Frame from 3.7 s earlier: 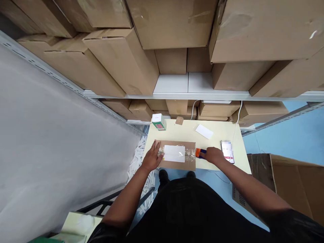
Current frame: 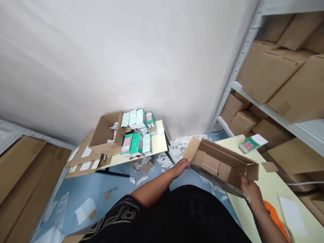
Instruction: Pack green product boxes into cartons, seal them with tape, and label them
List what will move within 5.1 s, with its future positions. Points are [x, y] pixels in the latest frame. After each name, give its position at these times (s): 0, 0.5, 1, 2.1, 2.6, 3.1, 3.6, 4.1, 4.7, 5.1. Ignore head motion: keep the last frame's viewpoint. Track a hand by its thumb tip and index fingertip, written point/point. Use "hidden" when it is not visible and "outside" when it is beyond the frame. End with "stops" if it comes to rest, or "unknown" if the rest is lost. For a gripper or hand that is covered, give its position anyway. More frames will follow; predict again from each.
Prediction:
brown cardboard carton with white labels: [221, 167] [189, 158] [174, 157] [115, 171] [107, 174] [110, 169] [103, 166] [116, 169] [214, 180] [236, 171]
handful of white paper scraps: hidden hidden hidden hidden hidden [108, 138] [80, 163] [112, 162] [209, 174] [231, 164]
left hand: [191, 159]/[195, 159] [151, 169]/[154, 166] [131, 162]/[134, 163] [120, 142]/[122, 138] unknown
right hand: [240, 175]/[239, 186] [200, 161]/[203, 171] [182, 158]/[184, 169] [124, 165]/[128, 171] [123, 169]/[124, 175] [127, 166]/[125, 176] [129, 163]/[129, 172] unknown

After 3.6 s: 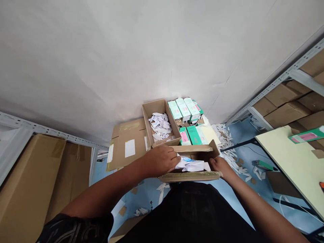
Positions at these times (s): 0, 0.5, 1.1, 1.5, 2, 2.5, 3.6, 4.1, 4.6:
brown cardboard carton with white labels: [189, 164] [217, 166] [304, 167] [312, 157] [315, 149] [312, 146] [314, 148] [309, 154] outside
green and white product box: [307, 136] [307, 136] [307, 136] [307, 136] [301, 129] hidden [283, 154] [286, 158] [291, 151]
handful of white paper scraps: [192, 165] [217, 159] [303, 162] [309, 151] [315, 143] outside outside [304, 148] [320, 149]
left hand: [176, 163]/[177, 164] [211, 166]/[211, 160] [301, 151]/[300, 148] [311, 128]/[311, 129] outside unknown

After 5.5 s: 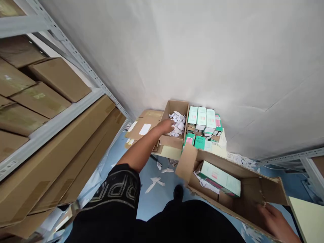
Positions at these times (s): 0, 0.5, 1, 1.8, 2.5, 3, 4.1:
brown cardboard carton with white labels: [230, 188] [199, 182] [201, 180] [199, 171] outside outside outside
green and white product box: [220, 179] [196, 170] [197, 168] [203, 170] outside outside outside
handful of white paper scraps: [208, 185] [185, 176] [187, 174] [193, 175] outside hidden outside
handful of white paper scraps: hidden hidden hidden [186, 162] [299, 238] hidden outside
left hand: [172, 130]/[174, 126] [174, 141]/[179, 134] unknown
right hand: [255, 203]/[257, 213] [222, 189]/[223, 200] [223, 188]/[225, 201] [227, 190]/[228, 199] outside outside outside

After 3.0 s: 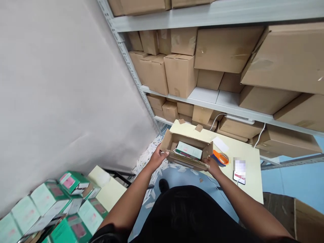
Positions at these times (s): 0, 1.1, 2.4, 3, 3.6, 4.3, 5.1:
brown cardboard carton with white labels: [188, 151] [186, 142] [185, 146] [185, 144] [183, 144] stops
orange and blue tape dispenser: [220, 158] [220, 158] [216, 157] [217, 145] [181, 141] [180, 140] [180, 138]
green and white product box: [189, 151] [186, 141] hidden hidden hidden hidden hidden
left hand: [168, 151]/[167, 143] [176, 136]/[179, 125] [175, 143]/[179, 143] [177, 140]/[180, 141] [174, 134]/[175, 137] [174, 136]/[173, 138] [170, 131]/[170, 135]
right hand: [201, 160]/[203, 164] [201, 149]/[204, 145] [215, 160]/[217, 158] [216, 145]/[218, 147] [183, 138]/[185, 142] [179, 138]/[184, 141] [177, 139]/[181, 141]

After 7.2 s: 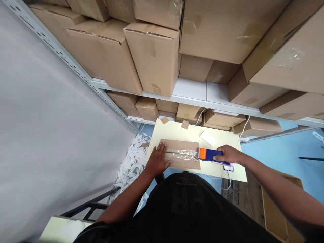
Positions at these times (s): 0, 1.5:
left hand: [170, 161]/[167, 145] [162, 147]/[161, 143]
right hand: [214, 158]/[221, 159] [206, 158]/[207, 159]

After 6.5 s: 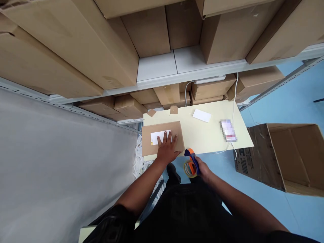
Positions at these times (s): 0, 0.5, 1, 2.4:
brown cardboard carton with white labels: [163, 138] [166, 143] [170, 137] [162, 143]
orange and blue tape dispenser: hidden [189, 137] [196, 160] [181, 170]
left hand: [182, 151]/[177, 136] [176, 170]/[178, 151] [186, 153]/[181, 139] [183, 154]/[181, 140]

